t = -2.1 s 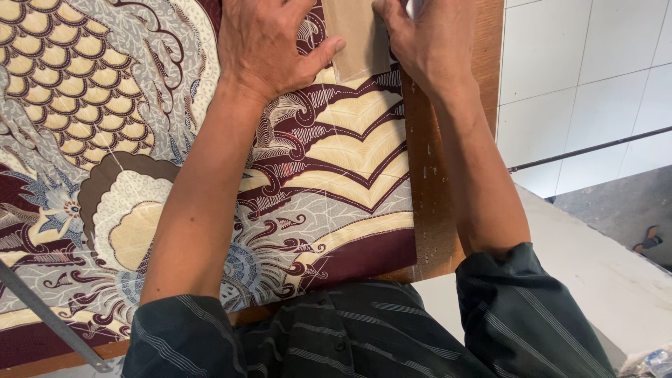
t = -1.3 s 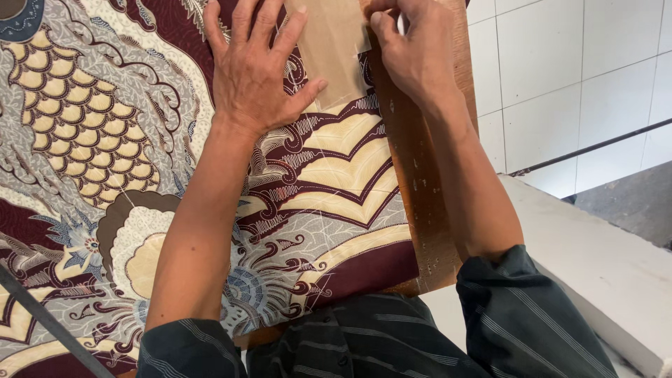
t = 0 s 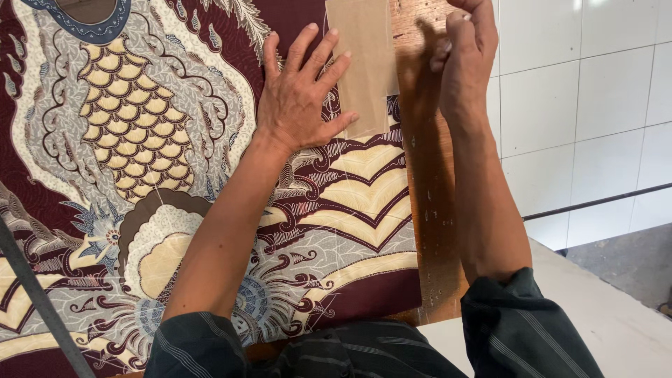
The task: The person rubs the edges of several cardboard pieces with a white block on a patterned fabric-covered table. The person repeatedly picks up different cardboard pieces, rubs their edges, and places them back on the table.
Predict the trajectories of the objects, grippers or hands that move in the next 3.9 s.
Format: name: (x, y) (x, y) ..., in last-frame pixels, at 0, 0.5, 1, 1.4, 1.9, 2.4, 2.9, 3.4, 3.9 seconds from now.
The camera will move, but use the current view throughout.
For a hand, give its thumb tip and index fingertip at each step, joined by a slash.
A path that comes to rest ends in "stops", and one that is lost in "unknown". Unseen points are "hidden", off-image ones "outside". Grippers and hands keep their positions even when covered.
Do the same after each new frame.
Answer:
small rectangular cardboard piece: (361, 58) (374, 62) (366, 72) (386, 68) (454, 167) (381, 227) (502, 100) (420, 89) (397, 94)
white chalk block: (445, 47) (415, 36) (389, 27) outside (491, 224) (441, 263) (572, 124) (466, 105) (443, 112)
left hand: (355, 117)/(345, 58) (362, 117)/(350, 57) (363, 114)/(343, 57) (366, 103)/(335, 46) (443, 245)/(443, 214) (350, 253)/(336, 233) outside (377, 145)/(381, 126) (369, 112)/(372, 66)
right hand: (454, 13)/outside outside/(434, 17) (367, 37)/(385, 18) (412, 15)/(430, 14) (461, 201)/(460, 196) (412, 247)/(409, 244) (533, 112)/(524, 113) (447, 104)/(455, 84) (418, 112)/(429, 75)

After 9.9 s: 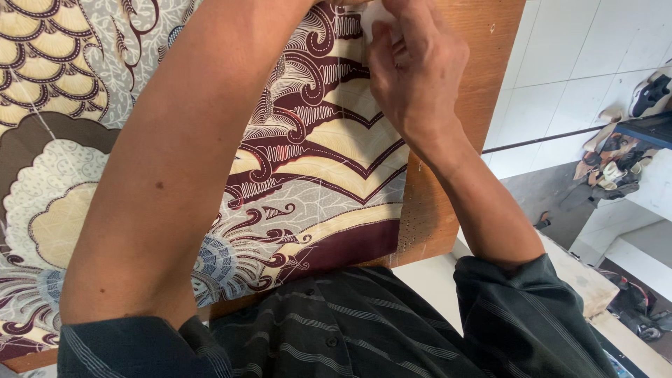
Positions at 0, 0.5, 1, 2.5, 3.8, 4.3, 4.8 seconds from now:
small rectangular cardboard piece: (355, 3) (395, 21) (401, 20) (264, 211) (263, 254) (164, 255) outside
white chalk block: (378, 21) hidden hidden (618, 105) (319, 265) (233, 277) outside
right hand: (381, 32)/(385, 6) (391, 62)/(378, 50) (447, 57)/(434, 46) (608, 80)/(603, 84) (287, 267)/(281, 259) (196, 272)/(196, 253) outside

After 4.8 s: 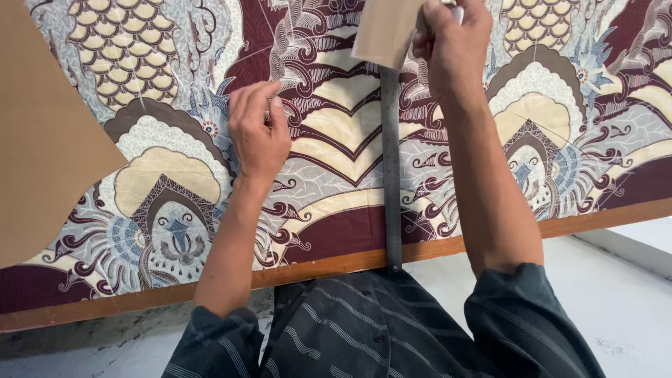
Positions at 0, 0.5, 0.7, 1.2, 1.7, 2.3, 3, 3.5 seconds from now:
small rectangular cardboard piece: (386, 26) outside outside outside outside outside outside outside
white chalk block: (457, 14) outside outside outside outside outside outside hidden
left hand: (277, 99)/(278, 86) (222, 2)/outside (237, 3)/outside (241, 8)/outside (236, 6)/outside outside outside (226, 3)/outside
right hand: (427, 7)/(425, 5) outside outside outside outside outside outside outside

